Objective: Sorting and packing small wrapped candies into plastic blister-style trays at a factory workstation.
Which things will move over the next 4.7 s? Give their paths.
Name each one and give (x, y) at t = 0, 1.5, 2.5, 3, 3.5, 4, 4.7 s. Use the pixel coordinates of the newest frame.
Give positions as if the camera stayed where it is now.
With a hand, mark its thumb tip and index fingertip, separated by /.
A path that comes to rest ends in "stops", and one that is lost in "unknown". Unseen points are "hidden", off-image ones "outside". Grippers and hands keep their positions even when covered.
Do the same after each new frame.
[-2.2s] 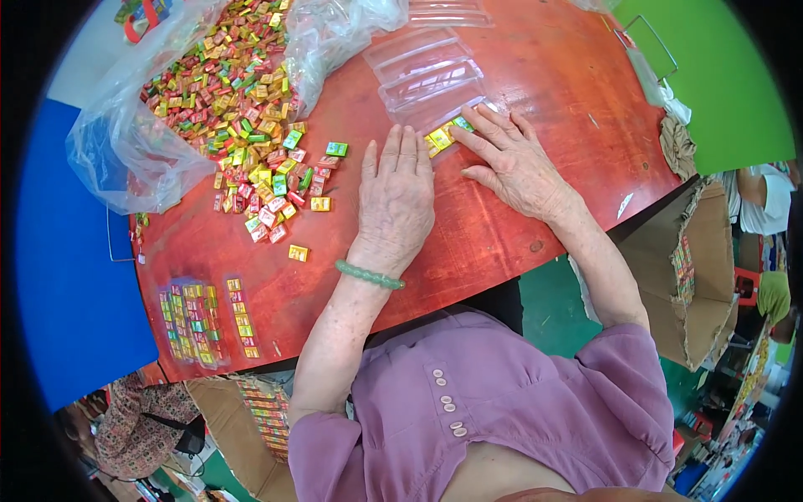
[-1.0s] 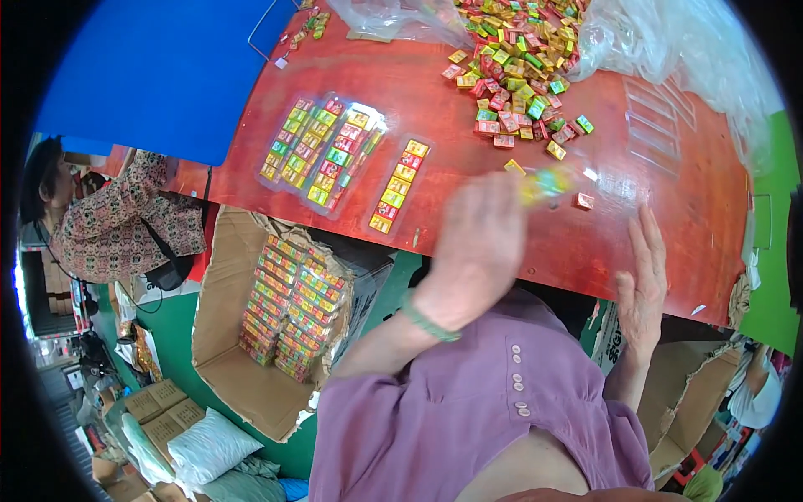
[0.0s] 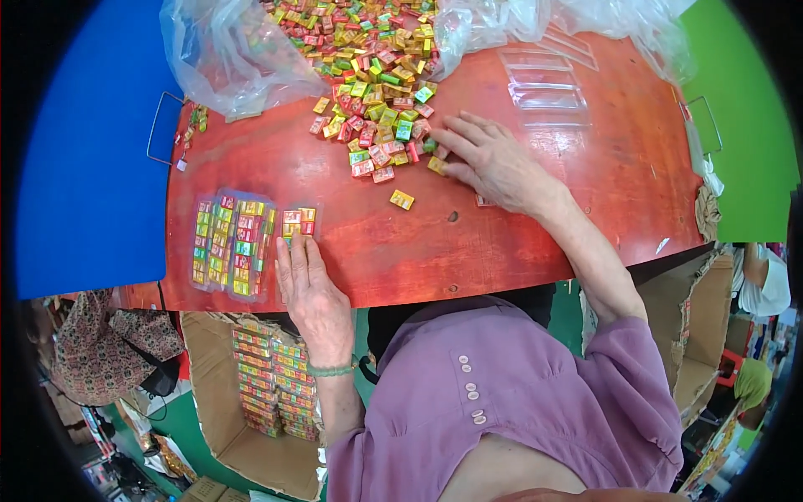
row of yellow, green and red candies: hidden (468, 214) (451, 197) (449, 193) (450, 208) (490, 224) (482, 228)
left hand: (317, 268)/(307, 238) (448, 238)/(441, 209) (411, 225)/(406, 204) (415, 221)/(414, 191) (428, 226)/(422, 196) (444, 217)/(449, 183) (424, 252)/(424, 198)
right hand: (449, 170)/(437, 131) (495, 230)/(497, 200) (492, 212)/(496, 185) (471, 206)/(474, 175) (485, 239)/(488, 207) (491, 242)/(492, 215) (494, 248)/(492, 209)

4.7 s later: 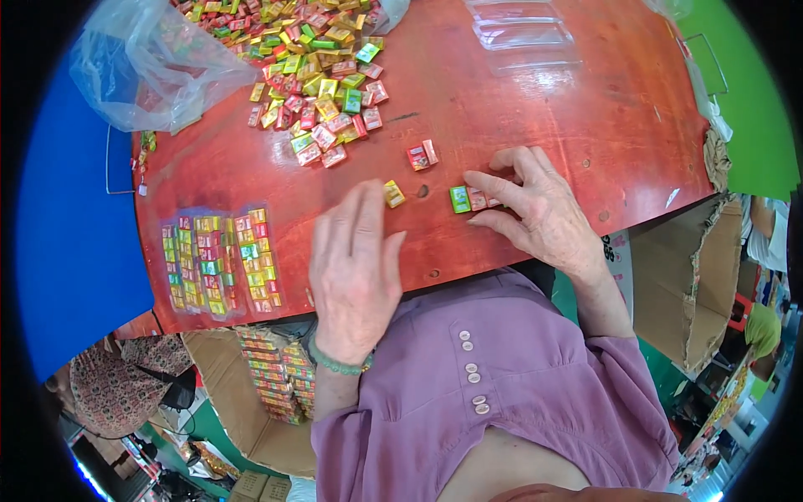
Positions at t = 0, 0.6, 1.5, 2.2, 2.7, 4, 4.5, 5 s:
row of yellow, green and red candies: (464, 198) (441, 203) (438, 214) (438, 215) (436, 214) (448, 223) (461, 219) (456, 222)
left hand: (398, 237)/(383, 180) (402, 227)/(380, 181) (352, 215)/(343, 189) (349, 168)/(322, 130) (333, 177)/(323, 140) (428, 243)/(428, 205) (449, 241)/(449, 203) (446, 239)/(444, 208)
right hand: (481, 219)/(473, 175) (459, 217)/(454, 187) (456, 227)/(450, 197) (455, 227)/(449, 198) (453, 227)/(445, 198) (461, 239)/(460, 208) (485, 243)/(479, 200) (484, 243)/(475, 206)

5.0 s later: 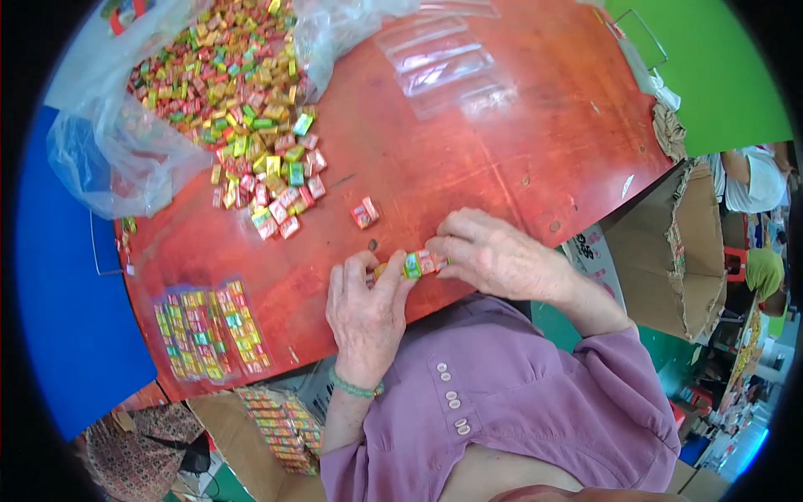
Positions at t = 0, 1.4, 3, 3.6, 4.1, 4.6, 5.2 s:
clear plastic blister tray: (457, 92) (457, 92) (470, 134) (466, 133) (466, 146) (406, 278) (243, 336)
row of yellow, green and red candies: (413, 265) (458, 96) (472, 134) (470, 132) (472, 144) (407, 279) (243, 340)
left hand: (407, 281)/(399, 254) (451, 111)/(439, 91) (459, 169)/(447, 130) (454, 183)/(443, 136) (468, 172)/(455, 140) (413, 296)/(397, 260) (278, 359)/(240, 354)
right hand: (443, 278)/(427, 246) (469, 105)/(462, 89) (490, 180)/(485, 130) (488, 192)/(487, 128) (505, 163)/(498, 137) (453, 270)/(435, 252) (366, 303)/(339, 282)

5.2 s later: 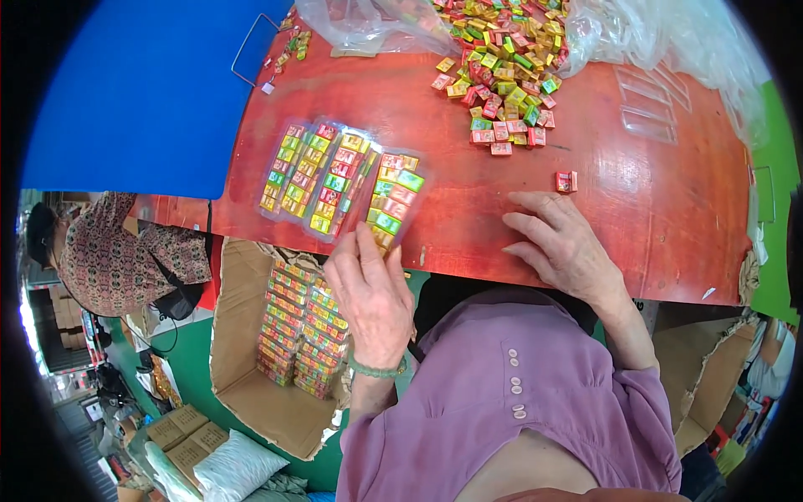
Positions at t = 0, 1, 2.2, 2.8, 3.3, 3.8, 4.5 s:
clear plastic blister tray: (391, 207) (395, 190) (383, 193) stops
row of yellow, green and red candies: (391, 210) (393, 192) (384, 194) stops
left hand: (394, 252)/(365, 224) (400, 233)/(372, 205) (411, 250)/(398, 224) (484, 165)/(486, 126) (512, 217)/(519, 185) (498, 213)/(503, 187) (502, 223)/(500, 193)
right hand: (512, 252)/(508, 219) (412, 247)/(407, 225) (436, 234)/(425, 211) (563, 205)/(562, 186) (585, 226)/(590, 198) (575, 218)/(576, 188) (544, 237)/(557, 204)

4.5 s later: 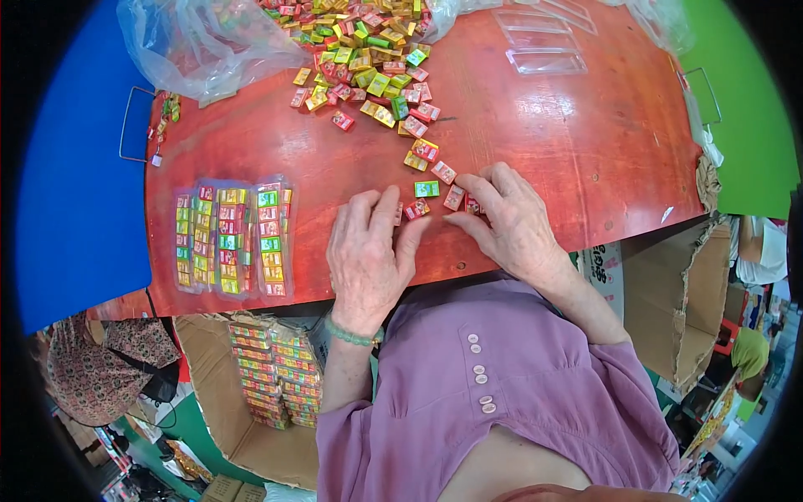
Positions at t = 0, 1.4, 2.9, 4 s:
row of red and green candies: (435, 198) (426, 182) (424, 176) (445, 196)
left hand: (407, 220)/(393, 190) (408, 220)/(395, 189) (405, 208)/(398, 182) (427, 222)/(423, 181)
right hand: (459, 218)/(462, 179) (455, 184)/(450, 160) (430, 189)/(432, 155) (480, 221)/(470, 158)

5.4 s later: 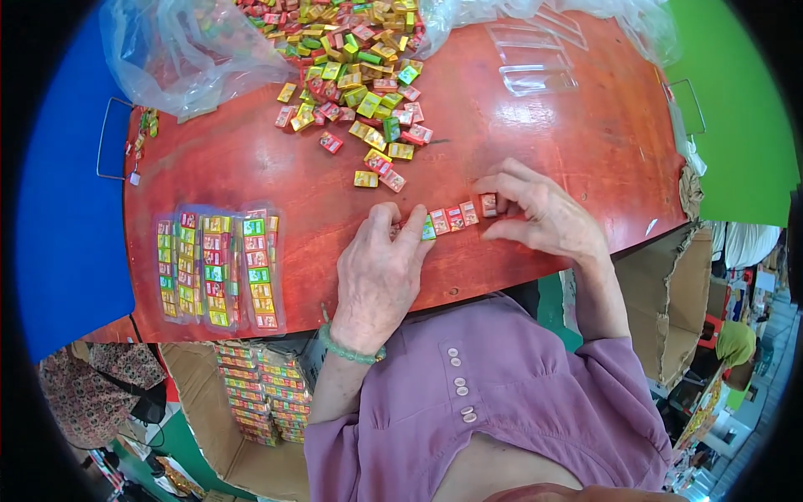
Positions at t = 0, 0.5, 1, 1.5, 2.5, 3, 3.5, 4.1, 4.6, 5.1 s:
clear plastic blister tray: (538, 80) (538, 80) (538, 80) (538, 80) (532, 82) (532, 101) (533, 143) (495, 211) (460, 250) (411, 258)
empty clear plastic trays: (528, 48) (528, 48) (528, 48) (528, 48) (528, 48) (528, 48) (528, 48) (533, 49) (518, 106) (545, 136)
empty clear plastic tray: (560, 26) (560, 26) (560, 26) (560, 26) (560, 26) (560, 26) (560, 26) (560, 26) (544, 60) (569, 100)
row of red and green candies: (440, 222) (439, 229) (530, 121) (537, 86) (523, 85) (522, 104) (523, 145) (490, 214) (458, 250) (413, 250)
left hand: (429, 247)/(420, 206) (430, 244)/(427, 212) (522, 133)/(516, 111) (533, 99)/(523, 79) (507, 113)/(505, 74) (501, 125)/(496, 77) (498, 177)/(498, 122) (478, 247)/(479, 191) (449, 280)/(441, 231) (412, 284)/(390, 248)
right hand: (489, 232)/(478, 196) (455, 242)/(450, 214) (542, 137)/(539, 112) (545, 95)/(539, 75) (536, 131)/(538, 82) (536, 155)/(542, 99) (533, 204)/(545, 140) (539, 68)/(548, 41) (517, 87)/(529, 47) (564, 120)/(570, 90)

